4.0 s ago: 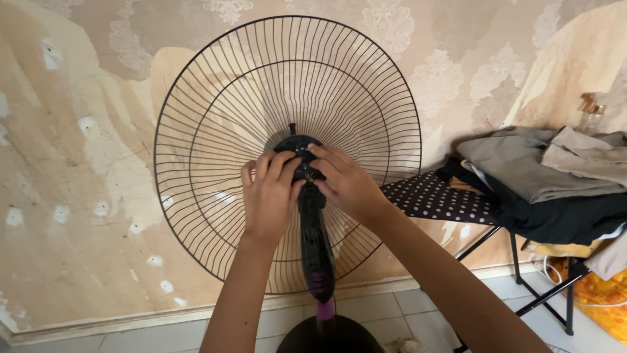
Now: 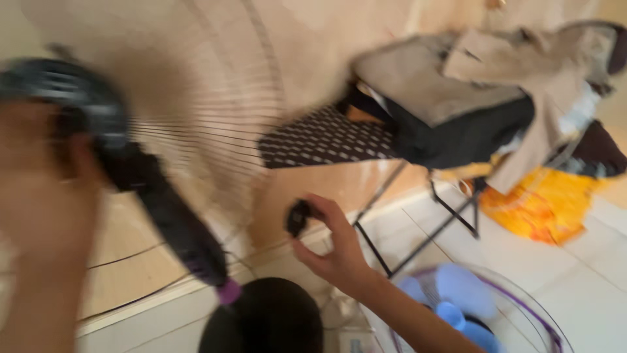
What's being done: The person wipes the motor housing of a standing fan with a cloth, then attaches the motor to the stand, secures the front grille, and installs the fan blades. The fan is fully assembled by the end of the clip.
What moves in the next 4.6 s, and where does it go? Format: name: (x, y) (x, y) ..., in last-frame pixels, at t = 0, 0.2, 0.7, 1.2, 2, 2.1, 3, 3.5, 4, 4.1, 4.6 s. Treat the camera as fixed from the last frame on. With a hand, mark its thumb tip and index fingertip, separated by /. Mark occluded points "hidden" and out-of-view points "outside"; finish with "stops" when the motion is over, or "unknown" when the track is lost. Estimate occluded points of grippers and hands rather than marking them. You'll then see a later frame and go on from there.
black wire rear grille: (108, 108) (4, 111) (38, 116) (40, 128) (36, 130) (35, 131) (43, 127) (44, 122) (43, 124) (42, 124) (35, 124)
black plastic locking nut: (298, 218) (127, 201) (49, 161) (61, 164) (63, 160) (53, 163) (69, 163) (79, 157) (78, 155) (80, 154) (93, 147)
left hand: (69, 160)/(49, 141) (71, 151)/(46, 127) (92, 177)/(41, 129) (82, 187)/(11, 121) (82, 189)/outside (77, 186)/outside (73, 186)/outside (84, 192)/outside (95, 194)/outside (101, 198)/outside (91, 184)/outside
right hand: (294, 243)/(309, 202) (147, 234)/(120, 168) (85, 198)/(24, 128) (97, 198)/(30, 143) (106, 191)/(29, 133) (96, 196)/(21, 143) (86, 205)/(63, 136) (98, 184)/(64, 131) (93, 189)/(69, 133) (87, 190)/(87, 140) (88, 174)/(135, 156)

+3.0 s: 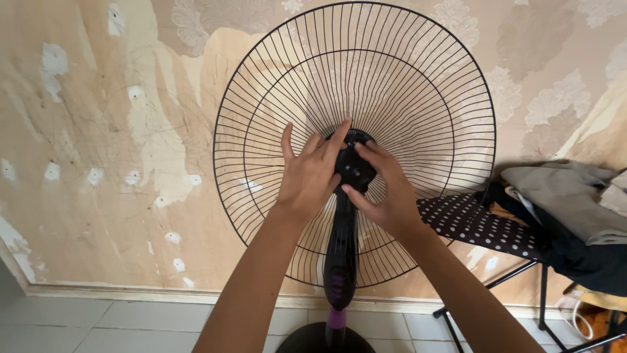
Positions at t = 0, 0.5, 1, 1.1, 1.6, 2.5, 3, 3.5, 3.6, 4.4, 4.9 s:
left hand: (338, 179)/(345, 120) (340, 185)/(348, 124) (344, 188)/(346, 124) (346, 191)/(346, 125) (345, 182)/(345, 126) (338, 177)/(351, 124) (344, 187)/(346, 123) (341, 179)/(346, 123) (342, 179)/(346, 127) (342, 178)/(347, 144) (339, 173)/(347, 150)
right hand: (346, 192)/(364, 152) (351, 183)/(361, 150) (348, 184)/(359, 151) (344, 184)/(362, 157) (342, 175)/(370, 174) (347, 183)/(361, 148) (360, 180)/(347, 148) (350, 184)/(357, 148) (349, 185)/(358, 148) (350, 185)/(357, 147) (349, 184)/(363, 149)

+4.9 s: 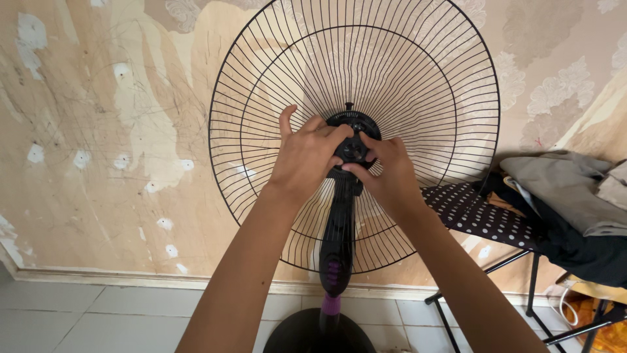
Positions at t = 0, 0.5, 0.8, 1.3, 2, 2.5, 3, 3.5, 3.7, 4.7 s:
black wire rear grille: (354, 127) (351, 131) (346, 130) (346, 132) (335, 134) (348, 133) (355, 134) (352, 129) (349, 130) (340, 135)
black plastic locking nut: (353, 148) (352, 153) (353, 151) (358, 155) (355, 154) (355, 154) (355, 154) (355, 148) (352, 150) (342, 156)
left hand: (338, 161)/(346, 137) (328, 154)/(348, 137) (325, 155)/(340, 135) (351, 174)/(358, 138) (318, 138)/(333, 107) (320, 144)/(333, 109) (320, 149)/(333, 116) (317, 156)/(332, 119) (318, 163)/(330, 122) (301, 252)/(301, 236)
right hand: (347, 173)/(363, 135) (347, 172)/(361, 138) (340, 168)/(368, 154) (344, 172)/(369, 169) (345, 189)/(353, 172) (350, 211)/(357, 201) (376, 194)/(369, 181) (366, 176)/(367, 144) (341, 169)/(352, 132) (330, 173)/(350, 149)

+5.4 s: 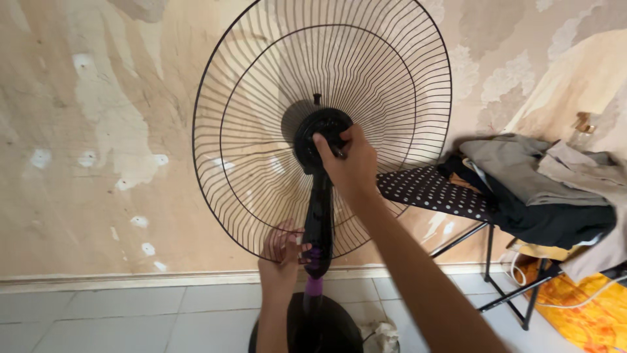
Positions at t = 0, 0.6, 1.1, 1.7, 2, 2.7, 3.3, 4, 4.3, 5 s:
black wire rear grille: (321, 123) (320, 120) (322, 120) (321, 123) (321, 122) (295, 132) (289, 138) (289, 143) (289, 139) (276, 119)
left hand: (293, 236)/(290, 220) (289, 239)/(287, 223) (291, 237)/(289, 223) (296, 240)/(293, 226) (303, 267)/(290, 228) (328, 258)/(315, 244) (328, 275)/(310, 259) (329, 285)/(322, 271) (330, 287)/(324, 274) (320, 283)/(317, 270)
right hand: (314, 143)/(342, 139) (325, 164)/(332, 132) (324, 158)/(343, 134) (328, 162)/(353, 137) (433, 214)/(439, 206) (327, 255)/(335, 226) (305, 248)/(329, 224) (309, 248)/(321, 227) (302, 249)/(324, 224) (323, 307)/(330, 276)

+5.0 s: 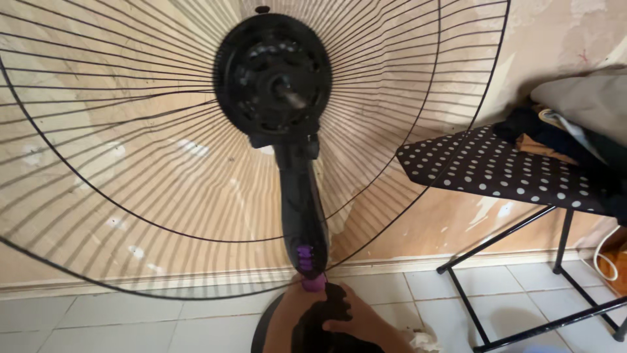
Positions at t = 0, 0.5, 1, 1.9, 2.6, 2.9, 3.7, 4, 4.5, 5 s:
black standing fan: (299, 191) (295, 192) (378, 198) (378, 198) (378, 198) (378, 198) (267, 293) (262, 269) (280, 184) (312, 173)
black wire rear grille: (255, 83) (239, 83) (285, 96) (285, 96) (285, 96) (285, 96) (285, 61) (291, 60) (346, 60) (355, 60)
blue three-blade fan propeller: outside outside outside outside outside outside (142, 94) (142, 92) (327, 103) (290, 100)
left hand: (324, 295)/(320, 278) (320, 295)/(311, 276) outside/(340, 352) outside outside outside/(335, 330) (188, 268)/(176, 228) (202, 251)/(191, 219) (260, 263)/(238, 222) (303, 258)/(298, 235)
right hand: (327, 329)/(338, 284) (346, 323)/(362, 285) (474, 348)/(486, 340) outside outside outside (231, 170)/(283, 48) (240, 162)/(271, 52) (351, 148)/(398, 70) (349, 160)/(378, 91)

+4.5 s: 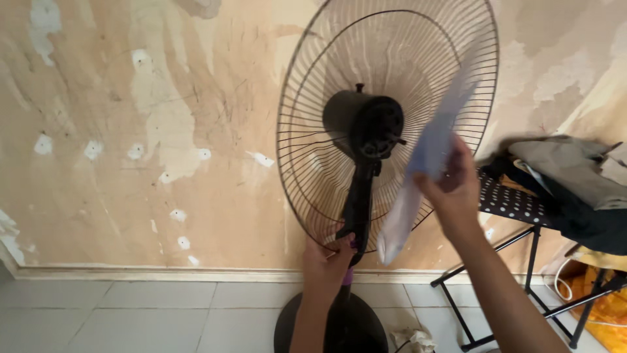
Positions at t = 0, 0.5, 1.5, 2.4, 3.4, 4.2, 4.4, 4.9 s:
black standing fan: (361, 194) (357, 193) (344, 185) (347, 189) (340, 186) (341, 184) (340, 186) (338, 189)
black wire rear grille: (387, 118) (386, 114) (405, 133) (425, 139) (397, 136) (431, 128) (436, 127) (445, 128)
blue three-blade fan propeller: (431, 157) (428, 156) (433, 149) (432, 138) (428, 145) (432, 137) (433, 136) (427, 138)
left hand: (347, 242)/(330, 217) (348, 254)/(340, 239) (347, 242)/(320, 223) (350, 243)/(322, 222) (329, 157)/(294, 142) (369, 137)/(297, 110) stops
right hand: (419, 176)/(445, 140) (422, 182)/(438, 150) (445, 176)/(446, 164) (446, 154)/(441, 151) (438, 158)/(436, 151) (439, 146)/(444, 148) (442, 148)/(440, 145) (451, 148)/(443, 140)

